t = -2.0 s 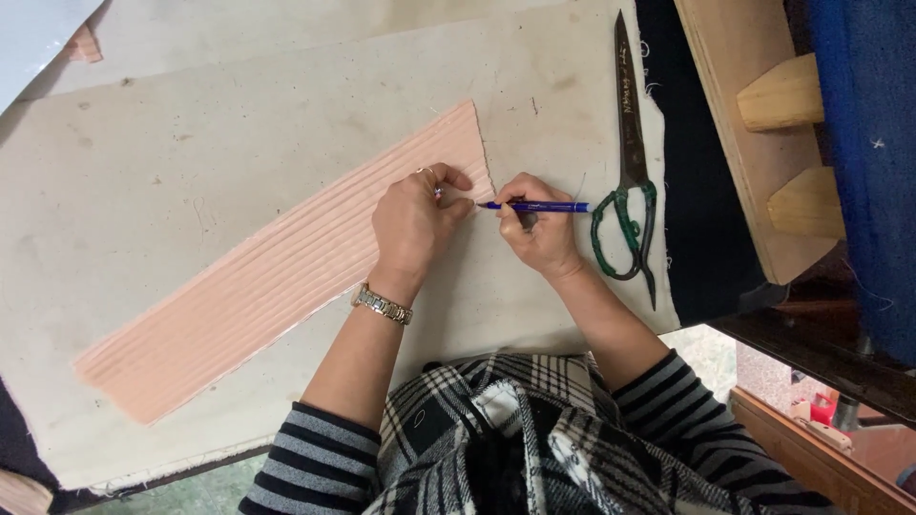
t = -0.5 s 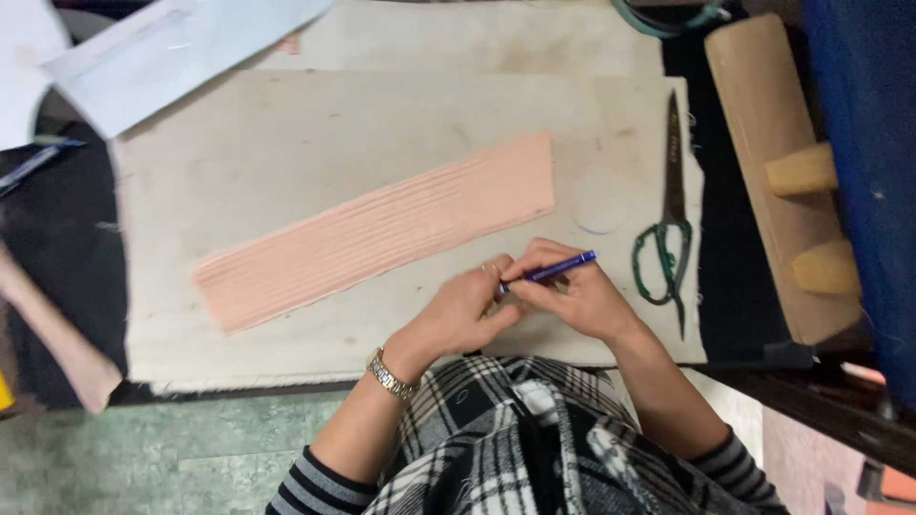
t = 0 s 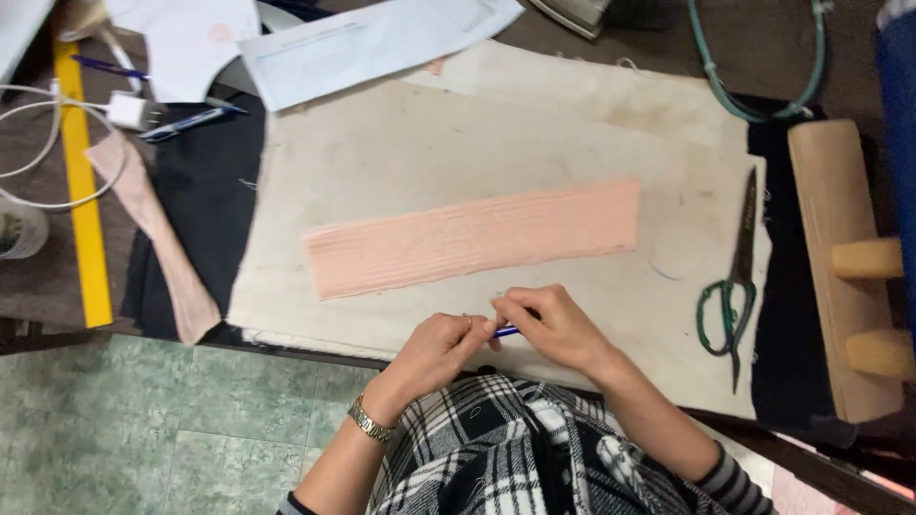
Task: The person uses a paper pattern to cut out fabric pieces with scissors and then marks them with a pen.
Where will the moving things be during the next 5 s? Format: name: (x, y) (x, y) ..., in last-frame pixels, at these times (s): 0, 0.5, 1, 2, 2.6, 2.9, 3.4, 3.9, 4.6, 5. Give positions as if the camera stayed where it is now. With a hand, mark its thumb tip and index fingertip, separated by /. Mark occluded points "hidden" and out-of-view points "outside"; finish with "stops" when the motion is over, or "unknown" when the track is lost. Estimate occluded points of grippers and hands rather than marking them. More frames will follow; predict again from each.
blue pen: (510, 330) (0, 217) hidden hidden hidden hidden hidden hidden hidden hidden
peach pleated fabric strip: (475, 236) (475, 236) (475, 236) (465, 231) (474, 300) (493, 288) (506, 288) (505, 279) (509, 269) (509, 269)
peach pleated fabric strip: hidden hidden hidden hidden (472, 292) (487, 283) (497, 286) (493, 280) (488, 268) (533, 152)
left hand: (492, 323)/(489, 352) (216, 240)/(237, 261) (69, 142)/(64, 127) (322, 279)/(346, 257) (329, 217)/(331, 226) (354, 205)/(357, 209) (378, 238)/(382, 227) (374, 251)/(374, 246) (370, 221)/(368, 217) (373, 151)/(385, 153)
right hand: (496, 300)/(496, 324) (199, 217)/(239, 247) (310, 188)/(311, 200) (621, 250)/(611, 224) (659, 280)/(645, 279) (645, 265)/(633, 266) (640, 286)/(637, 279) (613, 273)/(613, 265) (603, 283)/(618, 287) (684, 225)/(671, 212)

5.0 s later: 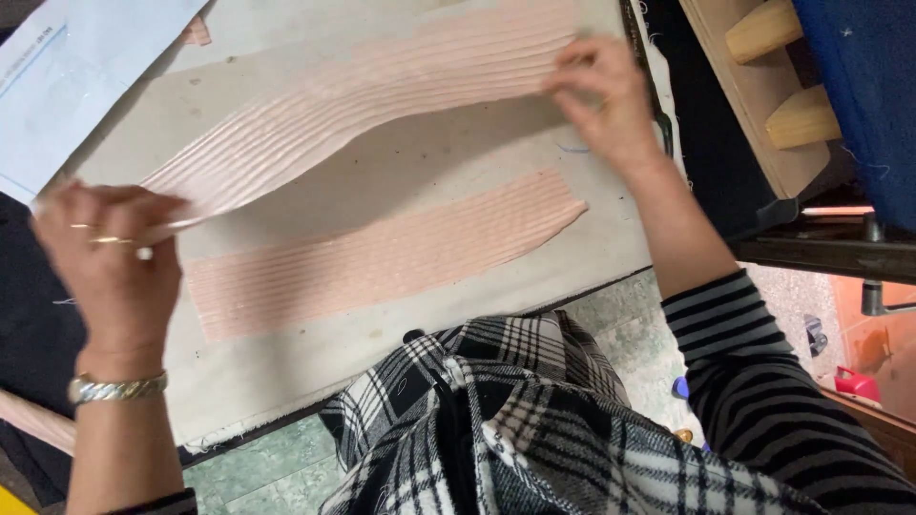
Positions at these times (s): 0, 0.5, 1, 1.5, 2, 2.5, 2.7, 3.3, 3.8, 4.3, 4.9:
peach pleated fabric strip: (389, 262) (399, 257) (400, 257) (395, 255) (397, 255) (404, 248) (397, 244) (401, 234) (388, 243) (414, 228) (393, 191)
peach pleated fabric strip: (358, 93) (339, 119) stops
left hand: (155, 201)/(167, 200) (194, 268)/(156, 269) (222, 283)/(197, 297) (216, 281)/(197, 288) (214, 279)/(195, 287) (216, 277)/(197, 286) (223, 279)/(204, 291) (218, 281)/(203, 288) (202, 282)/(174, 273) (290, 235)/(277, 220) (335, 217)/(326, 213)
right hand: (566, 96)/(546, 89) (579, 178)/(583, 179) (558, 183)/(566, 184) (553, 172)/(554, 166) (568, 186)/(552, 178) (569, 153)/(557, 150) (561, 137)/(555, 137) (544, 104)/(541, 92) (509, 102)/(506, 93) (566, 132)/(580, 110) (542, 114)/(545, 93)

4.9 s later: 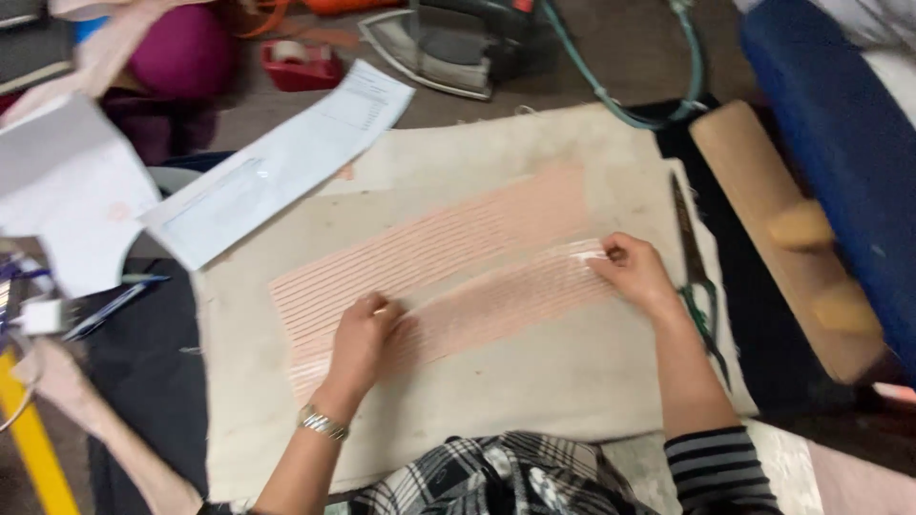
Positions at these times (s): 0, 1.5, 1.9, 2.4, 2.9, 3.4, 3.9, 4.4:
peach pleated fabric strip: (461, 315) (444, 348) (386, 493) outside outside outside outside outside
peach pleated fabric strip: (429, 246) (423, 325) (358, 489) outside outside outside outside outside
left hand: (408, 325)/(401, 320) (448, 304)/(468, 284) (344, 452)/(376, 444) outside outside outside outside outside
right hand: (594, 266)/(598, 250) (529, 306)/(520, 298) (419, 459)/(400, 463) unknown

